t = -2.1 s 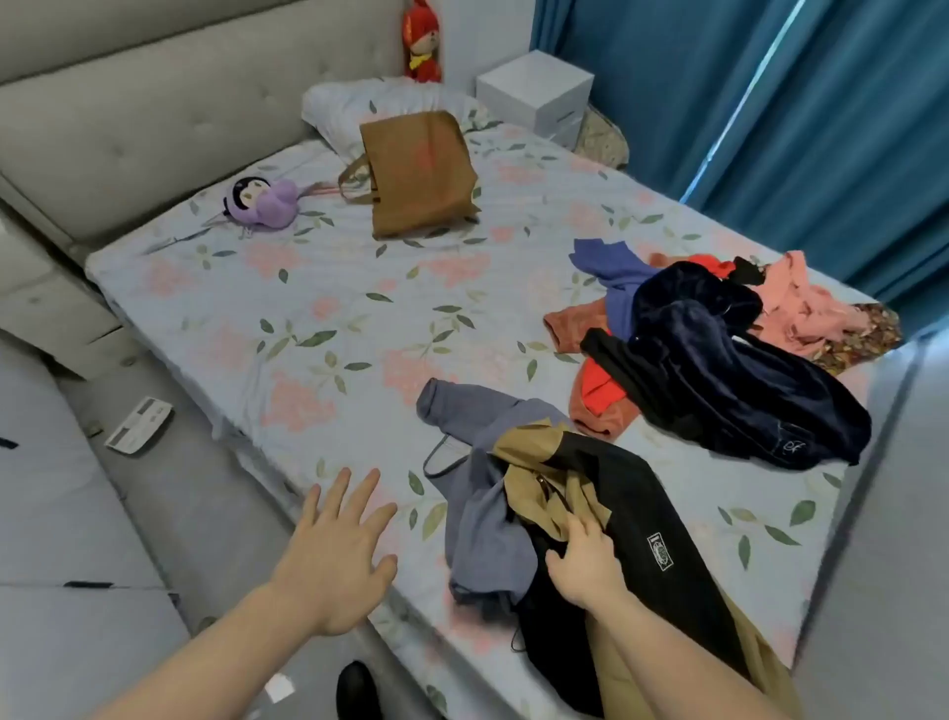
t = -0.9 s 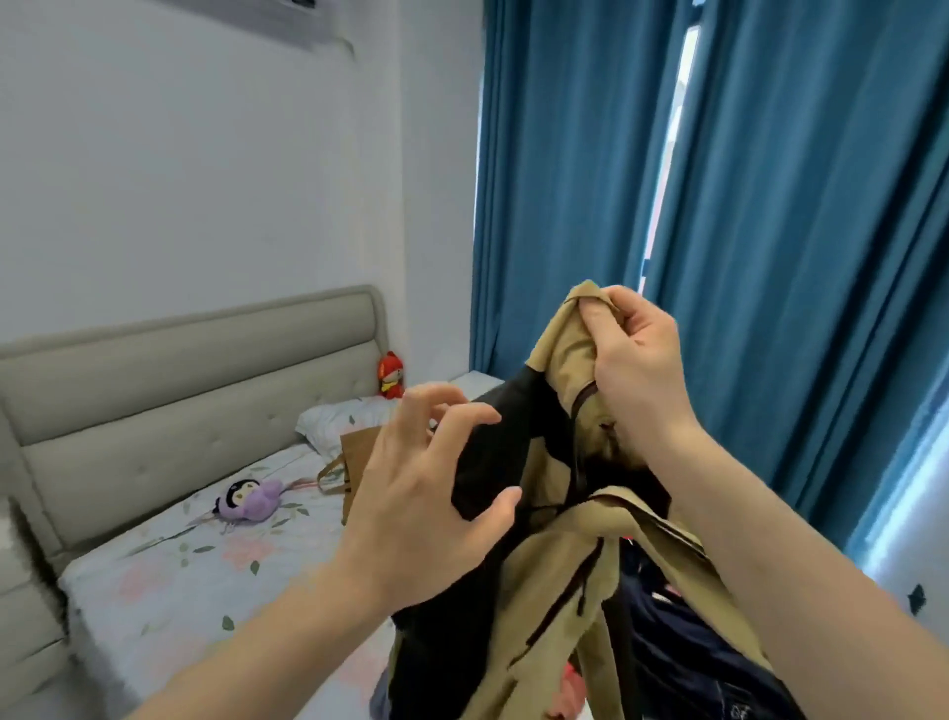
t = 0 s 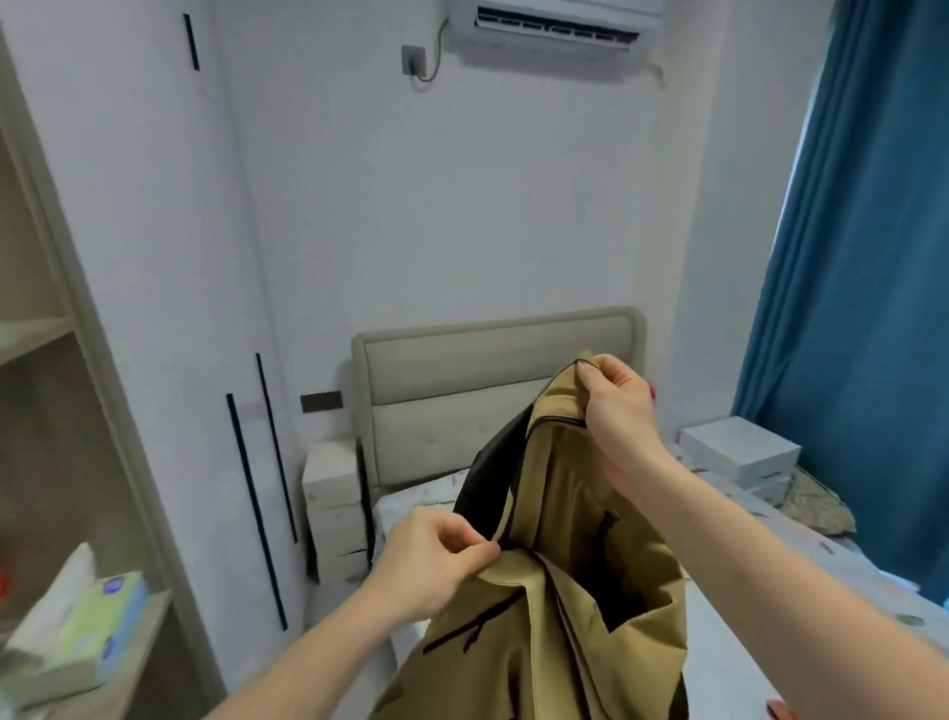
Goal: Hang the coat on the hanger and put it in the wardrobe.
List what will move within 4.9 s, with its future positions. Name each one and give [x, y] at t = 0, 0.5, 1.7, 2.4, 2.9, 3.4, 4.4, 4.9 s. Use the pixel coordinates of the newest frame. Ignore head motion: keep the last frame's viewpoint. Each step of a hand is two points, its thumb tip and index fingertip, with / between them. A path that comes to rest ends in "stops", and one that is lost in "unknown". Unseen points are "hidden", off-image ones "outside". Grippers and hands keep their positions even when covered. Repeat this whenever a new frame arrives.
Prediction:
khaki and black coat: [549, 586] [427, 573] [304, 476] [288, 452] [300, 437] [313, 434] [300, 442] [295, 443]
gray wardrobe door: [230, 312] [230, 312] [230, 312] [223, 312] [280, 291] [307, 294] [304, 287] [304, 287]
left hand: [501, 543]/[495, 557] [389, 543]/[374, 532] [266, 445]/[266, 459] [248, 441]/[259, 447] [259, 413]/[271, 422] [275, 408]/[278, 422] [266, 414]/[273, 423] [263, 428]/[267, 434]
right hand: [579, 364]/[567, 386] [439, 389]/[435, 412] [266, 408]/[267, 400] [233, 412]/[236, 408] [307, 389]/[318, 386] [349, 370]/[352, 362] [294, 398]/[292, 390] [241, 420]/[239, 413]

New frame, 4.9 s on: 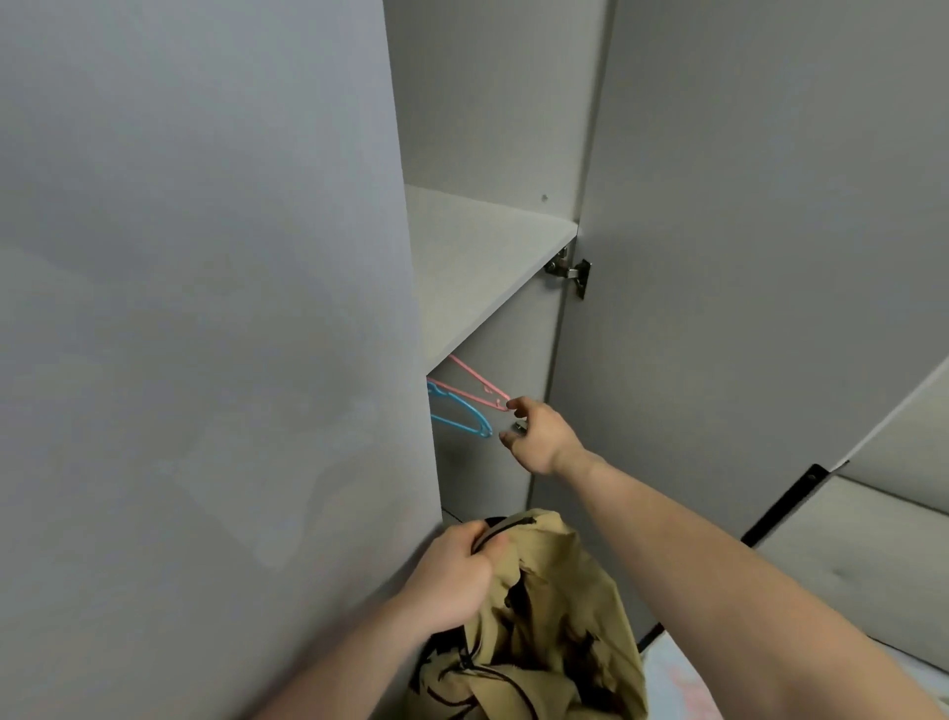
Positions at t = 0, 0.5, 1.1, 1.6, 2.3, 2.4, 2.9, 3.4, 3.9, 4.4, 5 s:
khaki and black coat: [541, 631] [530, 611] [539, 636] outside outside outside outside outside outside outside outside
blue plastic hanger: [449, 407] [440, 402] [460, 399] [712, 585] outside outside outside outside hidden hidden hidden
left hand: [504, 527]/[502, 551] [489, 525]/[487, 554] [516, 534]/[521, 559] [531, 553]/[543, 569] [539, 506]/[559, 522] [545, 502]/[563, 518] [740, 598]/[785, 677] [931, 711]/outside outside outside outside
right hand: [500, 434]/[509, 407] [462, 410]/[457, 419] [524, 408]/[519, 428] [826, 670]/outside outside outside outside outside unknown

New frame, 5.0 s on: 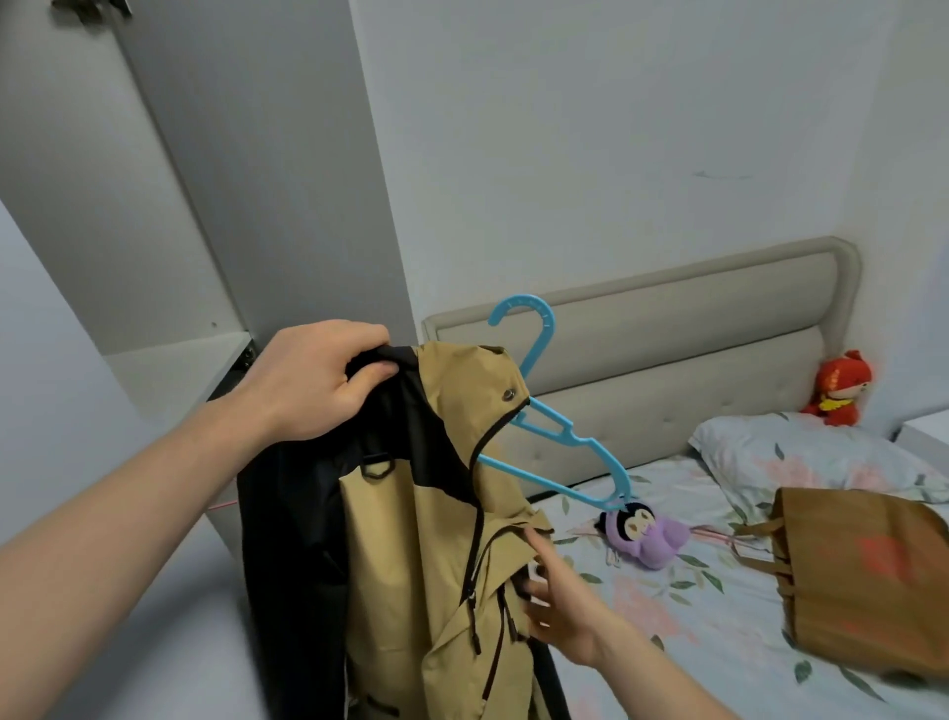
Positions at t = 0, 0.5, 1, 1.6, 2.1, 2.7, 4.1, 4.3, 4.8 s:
khaki and black coat: [408, 549] [436, 518] [494, 462] [475, 509] [453, 522] [461, 545] [416, 561] [408, 544] [337, 543]
blue plastic hanger: [519, 423] [475, 384] [465, 315] [445, 369] [497, 403] [448, 425] [393, 446] [390, 461] [299, 474]
left hand: [389, 361]/[368, 370] [352, 367]/[327, 384] [356, 335]/[344, 355] [367, 374]/[357, 390] [379, 376]/[372, 390] [374, 408]/[359, 429] [399, 463]/[386, 449] [346, 406]/[339, 402] [234, 362]/[224, 363]
right hand: [516, 529]/[509, 561] [645, 395]/[635, 383] [690, 344]/[674, 327] [489, 451]/[472, 451] [581, 383]/[576, 356] [508, 412]/[503, 422] [441, 469]/[445, 466] [434, 463]/[435, 460] [345, 475]/[344, 472]

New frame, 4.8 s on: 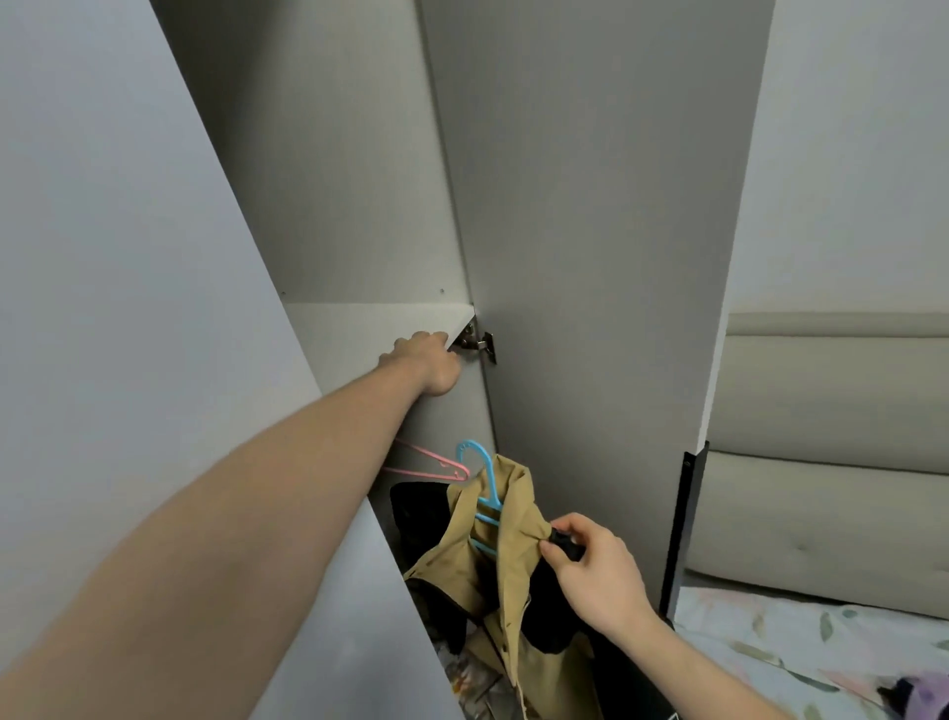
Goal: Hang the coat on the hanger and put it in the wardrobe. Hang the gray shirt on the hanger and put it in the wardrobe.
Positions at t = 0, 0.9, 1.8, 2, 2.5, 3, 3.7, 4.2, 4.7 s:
khaki and black coat: [512, 609] [454, 584] [450, 591] [444, 582] stops
pink plastic hanger: [423, 462] [423, 462] [423, 462] [423, 462] [410, 462] [429, 420] [513, 466] [668, 565] outside
left hand: [448, 352]/[439, 346] [439, 337]/[451, 323] [437, 337]/[451, 322] [436, 337]/[450, 321] [436, 332]/[451, 318] [435, 331]/[452, 317] [438, 344]/[448, 333] [547, 483]/[570, 464] outside
right hand: [541, 541]/[541, 537] [411, 471]/[411, 466] [397, 486]/[389, 472] [409, 469]/[413, 480] [439, 470]/[436, 465] [473, 433]/[470, 445] [585, 490]/[595, 509] [800, 643]/[812, 683] outside

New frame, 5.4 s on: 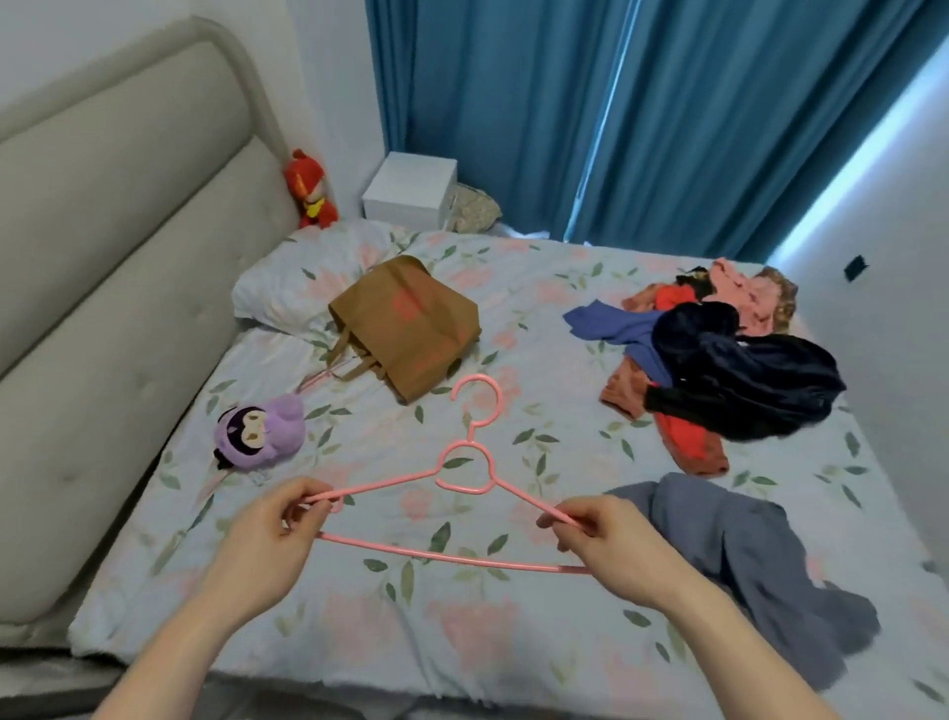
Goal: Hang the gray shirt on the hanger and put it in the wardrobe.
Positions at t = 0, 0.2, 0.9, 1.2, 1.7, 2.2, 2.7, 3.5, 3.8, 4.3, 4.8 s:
pink plastic hanger: [463, 512] [534, 551] outside outside outside outside outside outside outside outside outside
gray shirt: [741, 557] [741, 557] [741, 557] [741, 557] [741, 557] [774, 571] [948, 644] [899, 600] [864, 619] [884, 571] outside
left hand: [326, 506]/[341, 512] [394, 517]/[411, 514] [786, 618]/[784, 606] [878, 687]/[872, 676] outside/[872, 711] [872, 628]/[880, 620] outside outside outside outside outside
right hand: [558, 521]/[539, 528] [621, 579]/[614, 599] outside outside outside outside outside outside outside outside outside

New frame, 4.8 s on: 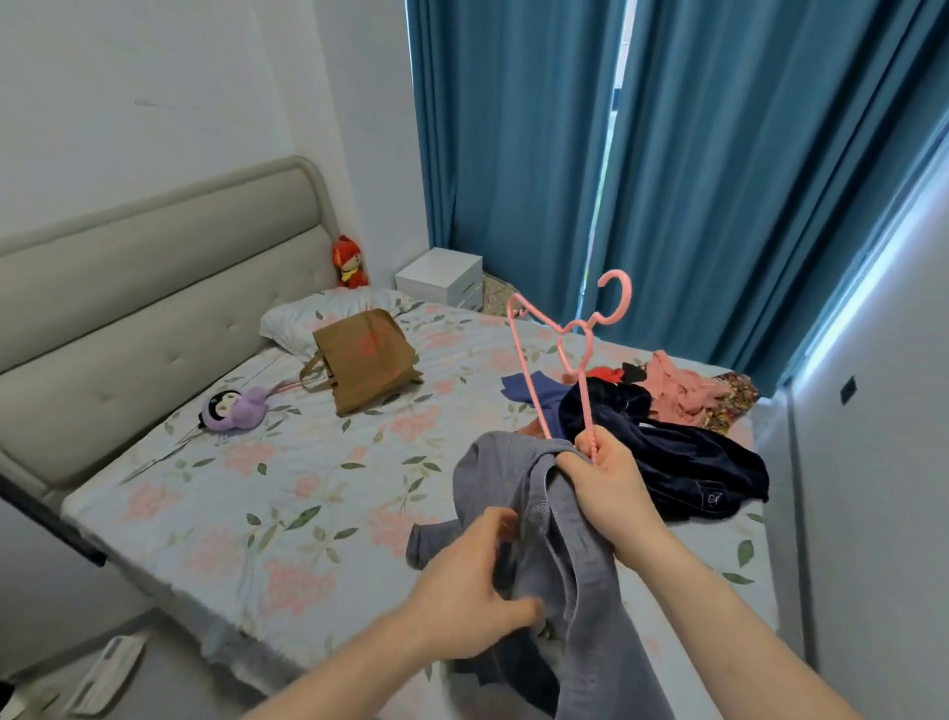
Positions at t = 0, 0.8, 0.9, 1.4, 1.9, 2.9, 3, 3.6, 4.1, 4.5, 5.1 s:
pink plastic hanger: [560, 371] [643, 417] [651, 403] [549, 345] [614, 380] [474, 486] [472, 472] [524, 441] [516, 470] [517, 413] [451, 369]
gray shirt: [556, 572] [552, 538] [535, 529] [484, 572] [513, 587] [415, 554] [427, 554] [456, 527] [459, 544] [448, 523] [456, 478]
left hand: [549, 604]/[528, 529] [470, 409]/[474, 431] [490, 382]/[498, 408] [517, 467]/[496, 493] [384, 555]/[396, 561] [394, 340]/[406, 362] [408, 334]/[422, 357] [426, 467]/[464, 465] [449, 437]/[437, 433] [429, 377]/[425, 382] [371, 343]/[369, 346]
right hand: [559, 454]/[586, 459] [631, 507]/[680, 512] [603, 519]/[640, 498] [549, 484]/[590, 458] [622, 512]/[661, 483] [562, 503]/[561, 546] [552, 501]/[554, 539] [591, 480]/[605, 535] [598, 503]/[594, 549] [615, 517]/[597, 504] [604, 387]/[601, 389]

